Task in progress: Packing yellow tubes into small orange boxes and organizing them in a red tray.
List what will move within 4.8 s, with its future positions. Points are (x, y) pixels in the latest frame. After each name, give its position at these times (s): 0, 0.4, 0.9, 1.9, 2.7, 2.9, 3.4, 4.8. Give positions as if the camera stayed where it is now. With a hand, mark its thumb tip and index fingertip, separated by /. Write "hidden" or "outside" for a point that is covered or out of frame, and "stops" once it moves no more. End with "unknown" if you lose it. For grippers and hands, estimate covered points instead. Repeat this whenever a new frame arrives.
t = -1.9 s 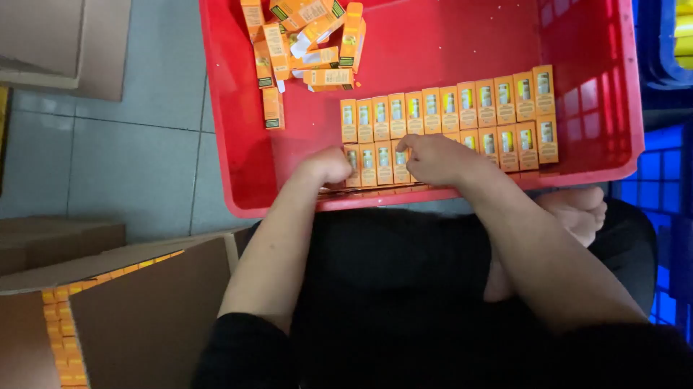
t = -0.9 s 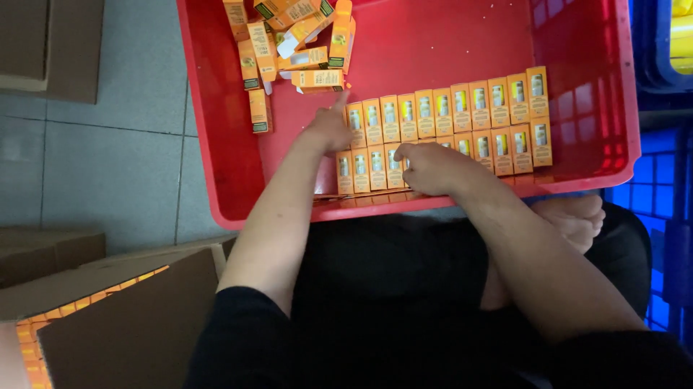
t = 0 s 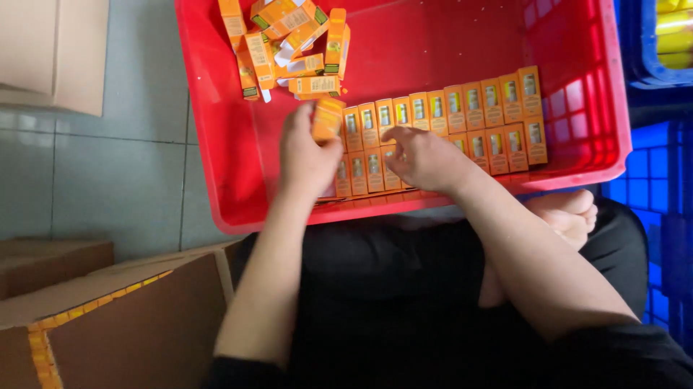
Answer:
small orange box: (327, 119) (371, 144) (370, 145) (321, 130) (326, 136) stops
small orange box: (261, 62) (261, 62) (261, 62) (261, 62) (270, 43) (273, 42) (514, 105) outside
left hand: (334, 142)/(313, 107) (380, 163)/(354, 127) (384, 170)/(355, 136) (342, 135)/(313, 112) (287, 67)/(258, 70) (278, 69)/(260, 74) (394, 136)/(400, 102) (681, 194)/(687, 161)
right hand: (389, 161)/(387, 141) (387, 171)/(383, 123) (400, 146)/(378, 124) (409, 171)/(398, 160) (405, 173)/(400, 160) (406, 171)/(399, 159) (439, 139)/(451, 97) unknown

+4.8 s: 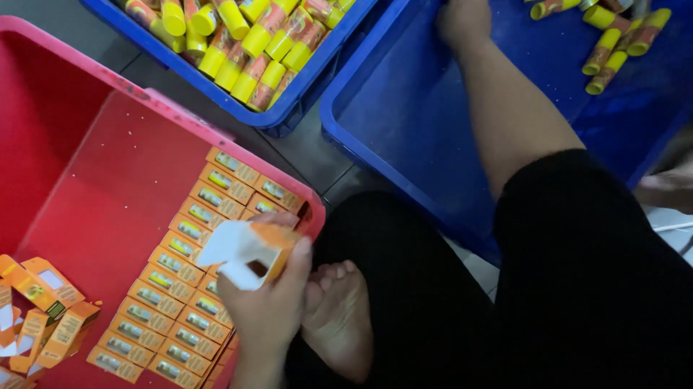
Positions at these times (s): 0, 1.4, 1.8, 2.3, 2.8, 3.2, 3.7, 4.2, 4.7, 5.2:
small orange box: (260, 254) outside outside outside outside outside outside (165, 352) (167, 338) (244, 293)
yellow tube: hidden (124, 320) (111, 340) (134, 333) (179, 336) hidden hidden hidden hidden hidden
red plastic tray: (97, 238) (97, 238) (97, 238) (97, 238) (97, 238) (97, 238) (97, 238) (97, 238) (97, 238) (100, 346)
left hand: (301, 248)/(279, 224) (171, 337)/(132, 326) (177, 338)/(127, 335) (174, 340)/(127, 338) (175, 339)/(129, 333) (175, 356)/(137, 308) (215, 329)/(174, 289) (231, 317)/(184, 283) (203, 342)/(155, 322) outside/(222, 388)

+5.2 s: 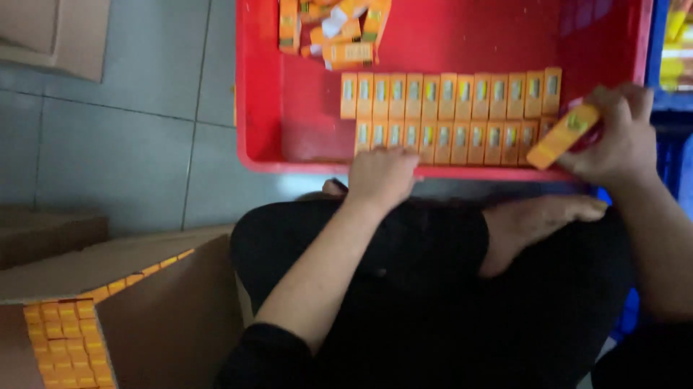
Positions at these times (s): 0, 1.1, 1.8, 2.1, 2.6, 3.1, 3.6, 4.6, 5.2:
small orange box: (564, 136) (543, 120) (580, 74) (522, 63) (464, 90) (467, 85) (474, 76) (464, 78) (442, 82)
red plastic tray: (439, 49) (416, 39) (416, 28) (414, 41) stops
left hand: (410, 175)/(407, 165) (388, 164)/(397, 158) (410, 170)/(407, 135) (511, 81)/(501, 46) (456, 91)/(449, 89) (454, 85)/(447, 93) (463, 74)/(445, 85) (462, 102)/(440, 86) (442, 100)/(420, 84)
right hand: (560, 148)/(599, 99) (532, 134)/(563, 79) (544, 95)/(591, 32) (496, 93)/(496, 43) (461, 101)/(461, 77) (461, 99)/(462, 76) (471, 85)/(477, 62) (487, 80)/(479, 72) (473, 91)/(464, 69)

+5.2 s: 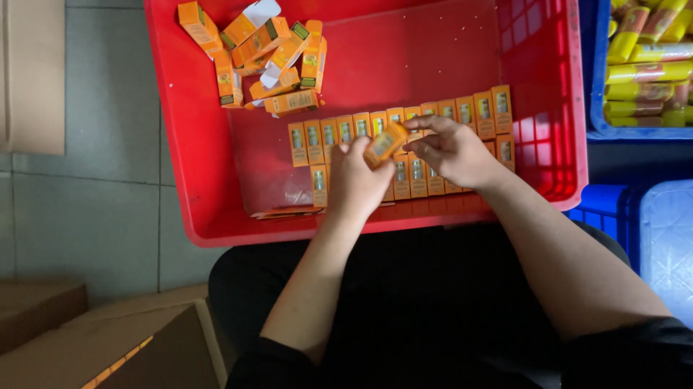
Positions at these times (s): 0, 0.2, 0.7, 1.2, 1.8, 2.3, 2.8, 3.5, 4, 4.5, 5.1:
small orange box: (386, 145) (310, 142) (305, 180) (306, 183) (294, 190) (306, 192) (318, 193) stops
small orange box: (286, 52) (286, 52) (286, 52) (286, 52) (286, 52) (286, 52) (286, 52) (286, 52) (309, 35) (305, 35) (377, 109)
left hand: (391, 159)/(370, 142) (324, 159)/(304, 161) (309, 191)/(291, 179) (325, 174)/(299, 168) (306, 177)/(293, 178) (395, 198)/(361, 171) (690, 233)/outside (624, 146)/(615, 127) (362, 51)/(318, 25) (355, 59)/(328, 30) (447, 135)/(432, 117)
right hand: (420, 147)/(409, 126) (424, 147)/(410, 131) (423, 160)/(411, 148) (423, 180)/(417, 162) (448, 180)/(436, 165) (656, 250)/(663, 221) outside outside (634, 189)/(642, 178) (641, 187)/(640, 183) (564, 196)/(564, 160)

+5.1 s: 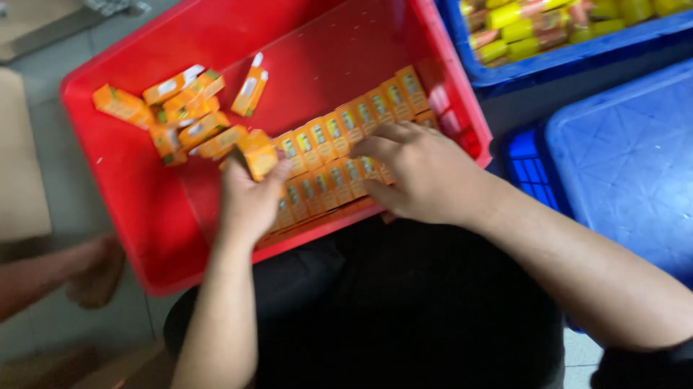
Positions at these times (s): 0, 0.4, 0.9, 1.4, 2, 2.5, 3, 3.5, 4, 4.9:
small orange box: (256, 155) (283, 182) (303, 171) (306, 171) (313, 174) (309, 170) (293, 166) (303, 168) (306, 168) (433, 117)
left hand: (286, 162)/(272, 151) (291, 201)/(255, 162) (280, 185)/(264, 175) (296, 195)/(287, 175) (300, 199)/(298, 183) (291, 196)/(285, 166) (248, 182)/(277, 153) (269, 179)/(279, 157) (281, 182)/(279, 158) (441, 162)/(428, 138)
right hand: (371, 184)/(360, 154) (303, 218)/(266, 165) (314, 185)/(294, 163) (307, 182)/(302, 137) (301, 192)/(299, 181) (299, 188)/(290, 153) (308, 190)/(287, 131) (296, 210)/(283, 167) (303, 208)/(286, 179) (518, 115)/(521, 92)

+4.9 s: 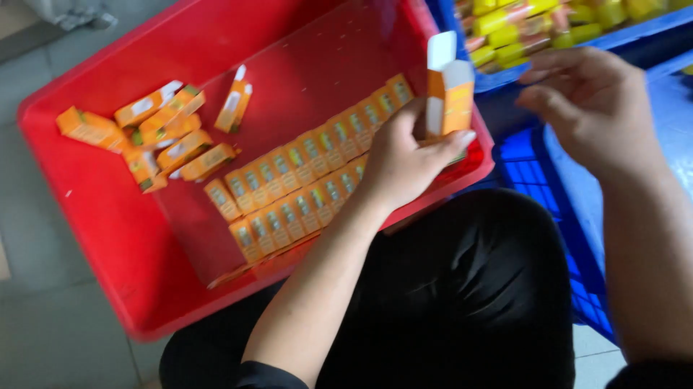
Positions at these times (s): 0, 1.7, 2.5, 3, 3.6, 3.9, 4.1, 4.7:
small orange box: (449, 99) (246, 182) (261, 175) (265, 178) (268, 175) (267, 178) (272, 186) (270, 185)
yellow tube: hidden hidden (285, 124) (274, 139) (275, 153) (277, 162) (282, 188) hidden
left hand: (468, 141)/(450, 119) (269, 193)/(251, 175) (273, 189)/(252, 163) (276, 189)/(255, 163) (278, 187)/(255, 161) (278, 188)/(255, 161) (282, 190)/(262, 167) (262, 186)/(250, 154)
right hand: (534, 94)/(537, 70) (610, 29)/(611, 44) (288, 139)/(285, 115) (278, 155)/(275, 107) (277, 153)/(280, 119) (278, 142)/(276, 144) (272, 178)/(267, 175) (264, 175)/(256, 168)

